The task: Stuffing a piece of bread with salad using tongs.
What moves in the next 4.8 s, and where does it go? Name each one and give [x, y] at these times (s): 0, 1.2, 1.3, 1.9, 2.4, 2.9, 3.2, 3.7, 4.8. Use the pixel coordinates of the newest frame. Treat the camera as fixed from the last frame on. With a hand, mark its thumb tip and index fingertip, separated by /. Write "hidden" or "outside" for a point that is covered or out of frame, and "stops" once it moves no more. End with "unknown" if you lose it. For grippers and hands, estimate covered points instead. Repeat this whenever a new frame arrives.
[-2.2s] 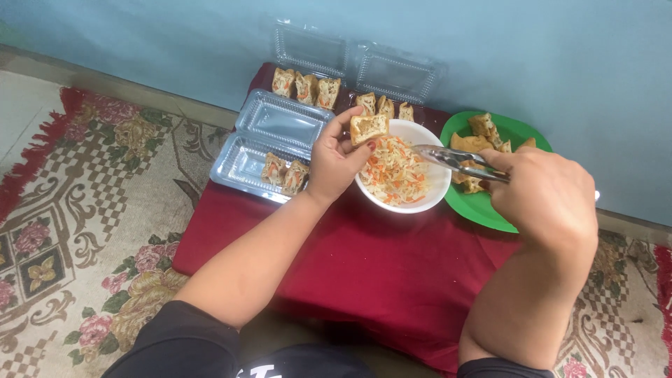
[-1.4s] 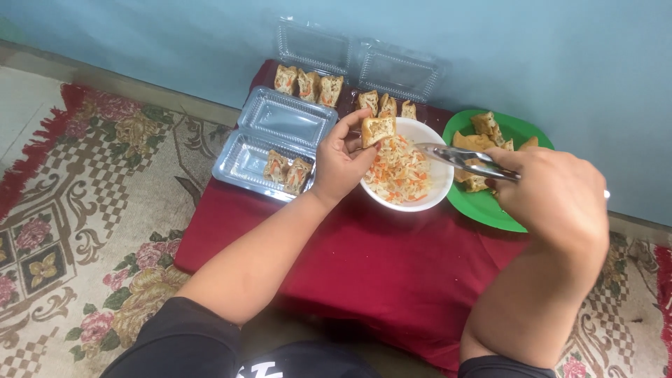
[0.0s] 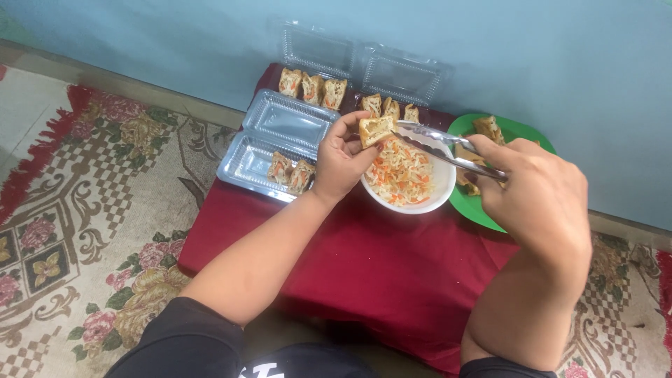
metal tongs: [469, 154] [459, 169] [458, 169] [482, 158] [462, 153] [465, 148] [465, 149] [466, 155] [470, 158]
left hand: [377, 152]/[367, 114] [366, 138]/[357, 104] [368, 140]/[357, 104] [370, 143]/[362, 105] [375, 148]/[370, 110] [375, 150]/[371, 112] [374, 152]/[372, 113] [374, 153]/[373, 114] [371, 142]/[380, 112]
right hand: [491, 178]/[478, 138] [488, 192]/[469, 156] [486, 192]/[468, 155] [501, 178]/[486, 148] [474, 164]/[466, 140] [482, 172]/[476, 132] [467, 169]/[472, 134] [486, 178]/[478, 138] [497, 176]/[479, 144]

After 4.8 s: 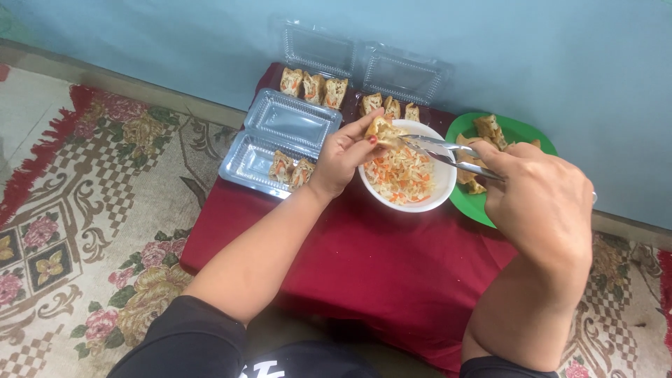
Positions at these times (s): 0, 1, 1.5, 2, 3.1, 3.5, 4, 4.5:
fried bread pocket: [383, 131] [376, 122] [375, 124] [373, 124] [367, 127] [357, 123] [359, 118] [359, 115]
metal tongs: [472, 159] [446, 158] [442, 155] [442, 155] [449, 159] [449, 159] [461, 173] [430, 174]
left hand: [373, 142]/[382, 112] [361, 131]/[368, 106] [363, 133]/[370, 108] [364, 132]/[371, 106] [355, 128]/[364, 106] [359, 136]/[359, 106] [347, 125]/[350, 96] [358, 122]/[346, 103]
right hand: [499, 176]/[482, 144] [467, 174]/[455, 143] [464, 173]/[452, 137] [465, 171]/[451, 139] [470, 175]/[462, 142] [469, 175]/[461, 143] [487, 194]/[470, 165] [440, 191]/[433, 164]

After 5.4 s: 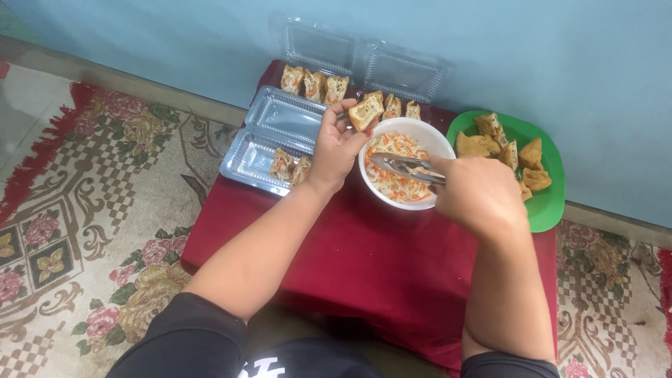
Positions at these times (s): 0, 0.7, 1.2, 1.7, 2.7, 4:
fried bread pocket: [365, 112] [373, 114] [380, 121] [381, 123] [367, 115] [389, 127]
metal tongs: [429, 172] [474, 146] [463, 144] [463, 149] [463, 173] [475, 142]
left hand: [371, 133]/[354, 101] [370, 140]/[360, 104] [375, 142]/[371, 109] [377, 146]/[373, 110] [355, 114]/[357, 112] [382, 150]/[381, 114]
right hand: [443, 188]/[432, 168] [489, 167]/[483, 131] [474, 166]/[470, 126] [482, 174]/[470, 134] [505, 194]/[470, 161] [509, 157]/[488, 125]

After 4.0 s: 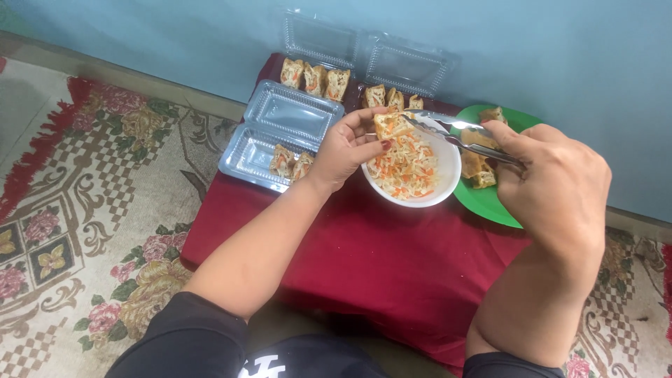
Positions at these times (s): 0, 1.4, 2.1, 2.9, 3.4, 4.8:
fried bread pocket: [393, 125] [382, 115] [383, 115] [395, 126] [396, 128] [389, 129]
metal tongs: [482, 141] [462, 163] [444, 164] [484, 143] [474, 153] [457, 154]
left hand: [386, 149]/[385, 111] [382, 132]/[372, 105] [385, 134]/[373, 107] [382, 151]/[387, 112] stops
right hand: [517, 156]/[495, 123] [484, 182]/[466, 155] [463, 178]/[449, 156] [516, 160]/[497, 128] [511, 164]/[480, 133] [487, 167]/[468, 143]

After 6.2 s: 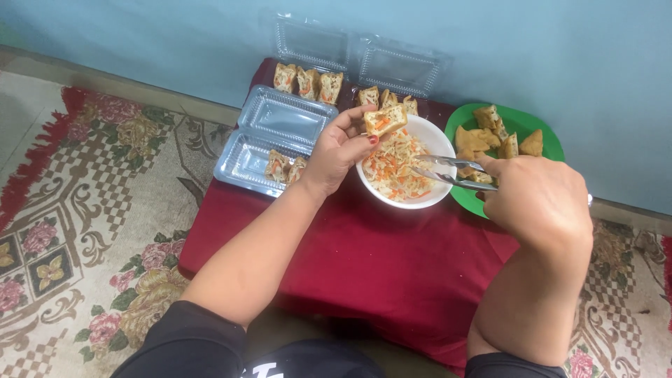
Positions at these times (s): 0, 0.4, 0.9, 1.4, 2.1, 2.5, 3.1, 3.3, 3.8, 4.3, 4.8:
metal tongs: [476, 174] [483, 171] [482, 141] [467, 146] [466, 150] [494, 161] [442, 159] [457, 158] [478, 142] [465, 148] [471, 148]
left hand: [369, 145]/[376, 109] [373, 145]/[375, 109] [375, 148]/[378, 111] [372, 147]/[380, 112] [375, 151]/[379, 113] [361, 128]/[364, 109] [374, 131]/[370, 106] [370, 137]/[370, 107] [374, 148]/[375, 109] stops
right hand: [509, 205]/[490, 169] [522, 200]/[492, 168] [508, 162]/[489, 124] [489, 162]/[473, 128] [489, 146]/[474, 136] [517, 190]/[507, 146] [458, 174]/[445, 151] [488, 179]/[464, 156] [508, 153]/[491, 124] [499, 169]/[470, 131] [499, 170]/[480, 131]

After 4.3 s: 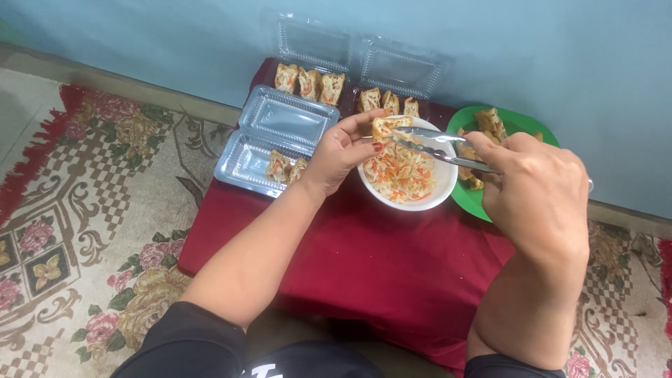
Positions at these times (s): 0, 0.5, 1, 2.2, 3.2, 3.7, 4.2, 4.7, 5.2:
metal tongs: [469, 152] [475, 153] [478, 154] [485, 156] [486, 160] [484, 158] [484, 157] [472, 153] [470, 153]
right hand: [503, 173]/[474, 136] [503, 175]/[484, 136] [504, 179]/[489, 135] [514, 179]/[498, 138] [509, 176]/[497, 147] [508, 177]/[494, 137] [516, 173]/[494, 141] [506, 169]/[482, 139] [502, 170]/[478, 135]

